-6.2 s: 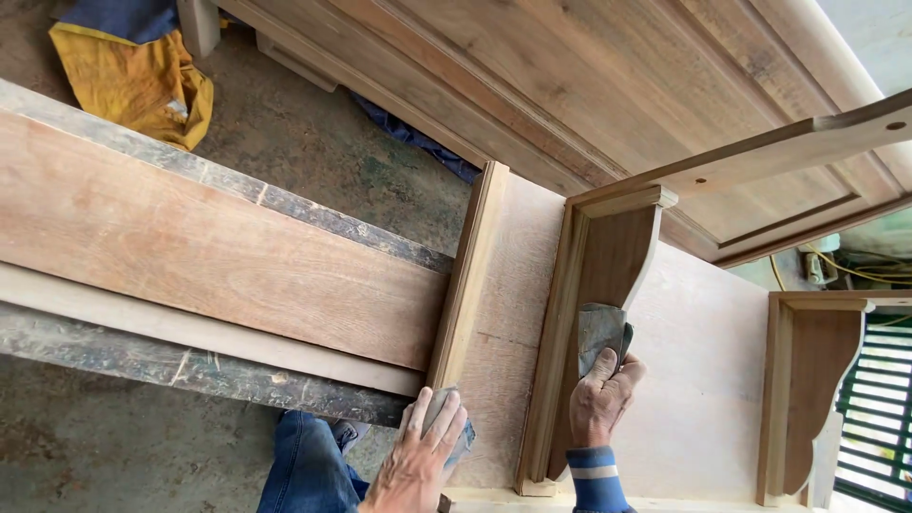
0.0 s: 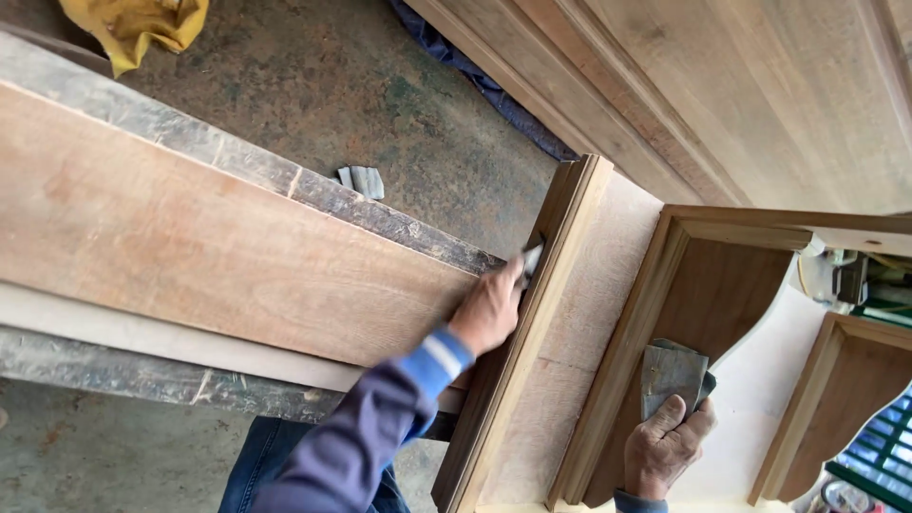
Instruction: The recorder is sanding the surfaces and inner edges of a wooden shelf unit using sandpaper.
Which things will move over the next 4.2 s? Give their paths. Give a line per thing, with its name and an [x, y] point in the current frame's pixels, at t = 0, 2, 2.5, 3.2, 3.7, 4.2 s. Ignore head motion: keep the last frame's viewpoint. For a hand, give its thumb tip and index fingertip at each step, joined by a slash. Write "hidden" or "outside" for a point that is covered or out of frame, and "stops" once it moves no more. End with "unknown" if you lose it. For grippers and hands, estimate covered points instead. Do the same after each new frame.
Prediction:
small folded gray sandpaper: [530, 262] [540, 248] [541, 234] [474, 360] [492, 345] [483, 349]
larger folded gray-green sandpaper: [674, 379] hidden hidden [666, 361] [661, 370] [658, 365]
left hand: [511, 282]/[519, 263] [542, 256]/[554, 253] [534, 243]/[540, 255] [458, 365]/[482, 357] [474, 358]/[488, 352] [474, 367]/[487, 363]

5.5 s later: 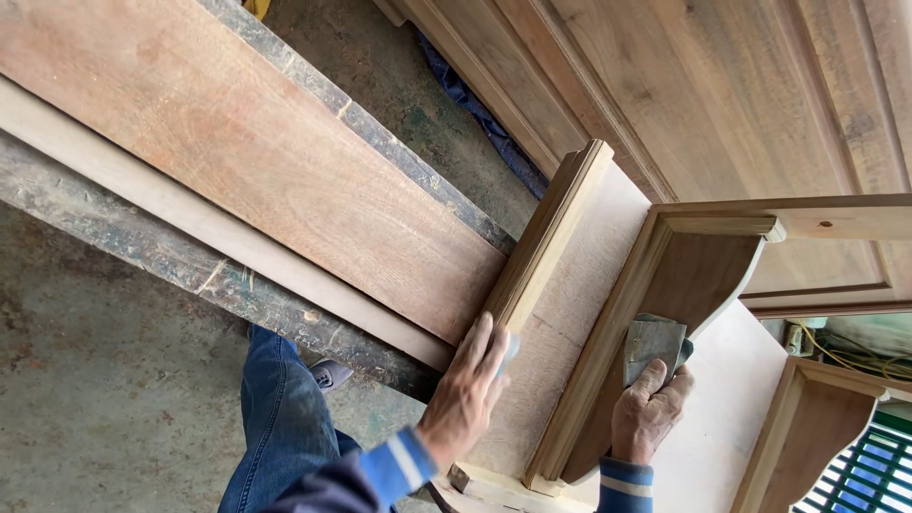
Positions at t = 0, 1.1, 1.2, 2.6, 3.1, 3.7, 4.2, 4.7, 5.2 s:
small folded gray sandpaper: [507, 349] [536, 307] [555, 263] [562, 277] [522, 322] [509, 299] [452, 389] [425, 421] [435, 398]
left hand: [508, 370]/[504, 324] [506, 319]/[537, 281] [519, 289]/[551, 250] [523, 297]/[558, 246] [483, 335]/[519, 293] [472, 316]/[504, 284] [439, 404]/[456, 373] [407, 439]/[434, 417] [432, 406]/[436, 387]
right hand: [661, 363]/[668, 360] [665, 362]/[666, 360] [664, 363]/[664, 362] [669, 371]/[669, 377] [669, 371]/[668, 376] [662, 366]/[663, 369] [653, 366]/[653, 369] [653, 366]/[654, 371] [652, 375]/[652, 378]

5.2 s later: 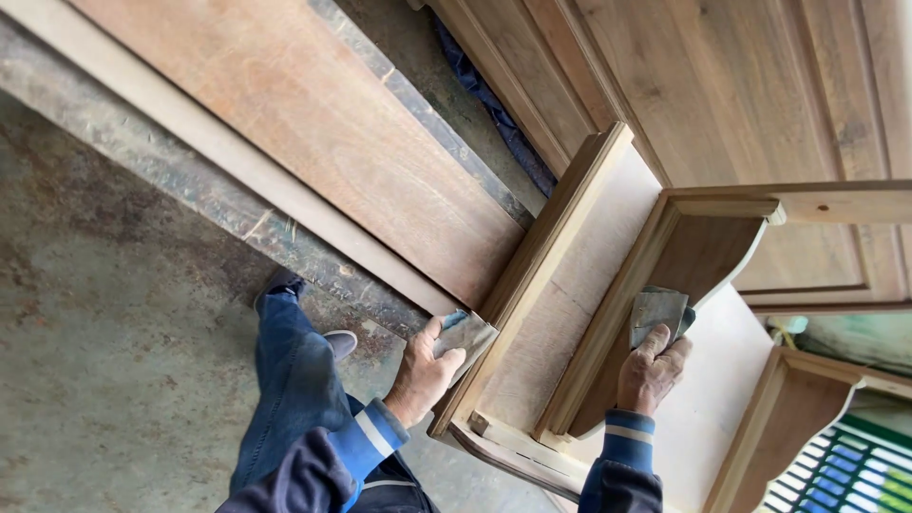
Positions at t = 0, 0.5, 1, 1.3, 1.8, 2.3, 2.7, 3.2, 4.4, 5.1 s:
small folded gray sandpaper: [466, 339] [476, 348] [508, 319] [520, 307] [559, 265] [584, 221] [594, 205] [616, 167] [612, 164] [589, 213]
larger folded gray-green sandpaper: [660, 316] [664, 319] [667, 321] [671, 318] [673, 317] [668, 321] [665, 330] [660, 332] stops
left hand: [464, 345]/[467, 330] [481, 348]/[476, 345] [515, 325]/[500, 323] [524, 311]/[511, 314] [550, 275]/[549, 266] [568, 229]/[571, 222] [579, 205]/[581, 201] [605, 173]/[603, 166] [601, 163]/[598, 162] [585, 205]/[585, 199]
right hand: [667, 330]/[665, 335] [669, 331]/[662, 342] [671, 330]/[665, 344] [676, 328]/[667, 345] [678, 327]/[668, 345] [677, 331]/[665, 344] [673, 336]/[662, 345] stops

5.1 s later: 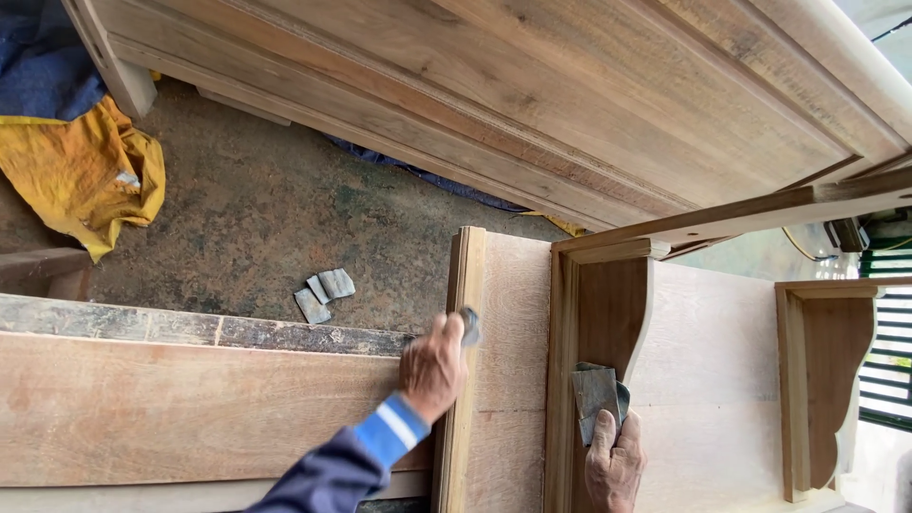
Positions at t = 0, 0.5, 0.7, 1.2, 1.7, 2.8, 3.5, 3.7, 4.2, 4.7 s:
small folded gray sandpaper: [467, 326] [445, 396] [397, 442] outside outside [458, 464] [463, 331] [458, 367] [474, 331] [468, 341]
left hand: [460, 321]/[458, 311] [438, 398]/[436, 395] [402, 450]/[396, 457] outside/[424, 512] outside [453, 471]/[443, 466] [461, 346]/[454, 351] [466, 365]/[452, 362] [466, 331]/[455, 313] [490, 353]/[469, 328]
right hand: [606, 412]/[608, 410] [604, 410]/[604, 417] [605, 411]/[604, 417] [597, 417]/[597, 420] [596, 422]/[597, 424] [602, 421]/[600, 429] [603, 409]/[598, 417] [604, 408]/[600, 408] stops

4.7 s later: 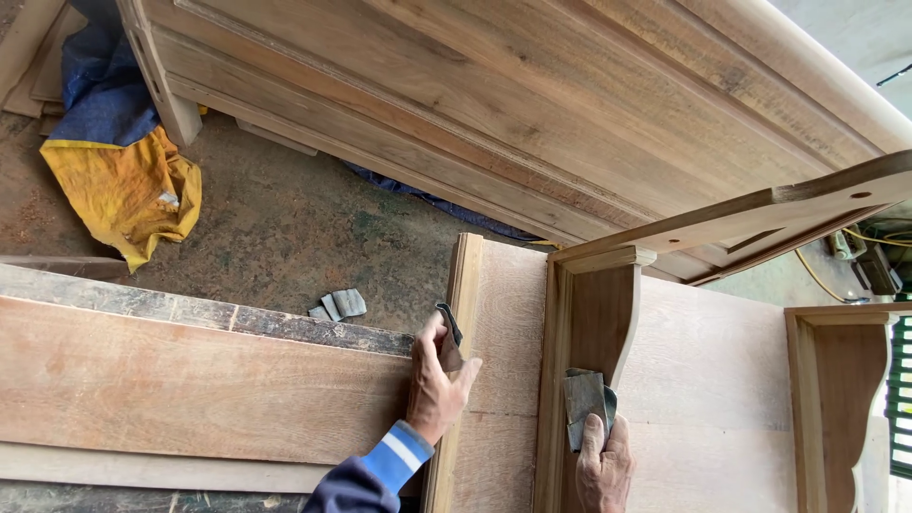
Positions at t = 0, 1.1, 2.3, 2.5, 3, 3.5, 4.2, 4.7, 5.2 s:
small folded gray sandpaper: [449, 338] [465, 376] [465, 303] [465, 297] [477, 280] [531, 315] [508, 256] [508, 266] [489, 358]
larger folded gray-green sandpaper: [587, 406] [586, 404] [586, 413] [583, 404] [590, 407] [572, 428] outside outside outside
wooden shelf unit: [646, 413] [646, 413] [646, 413] [646, 413] [646, 413] [651, 448] [675, 422] [662, 442] outside
left hand: [471, 351]/[450, 325] [455, 363]/[466, 314] [475, 313]/[474, 274] [471, 317]/[470, 276] [484, 294]/[481, 255] [528, 331]/[536, 293] [519, 242]/[500, 238] [514, 253]/[507, 240] [492, 356]/[492, 333]
right hand: [594, 416]/[590, 417] [592, 414]/[593, 413] [591, 421]/[594, 425] [590, 420]/[593, 432] [596, 420]/[596, 427] [583, 445]/[586, 437] outside outside outside

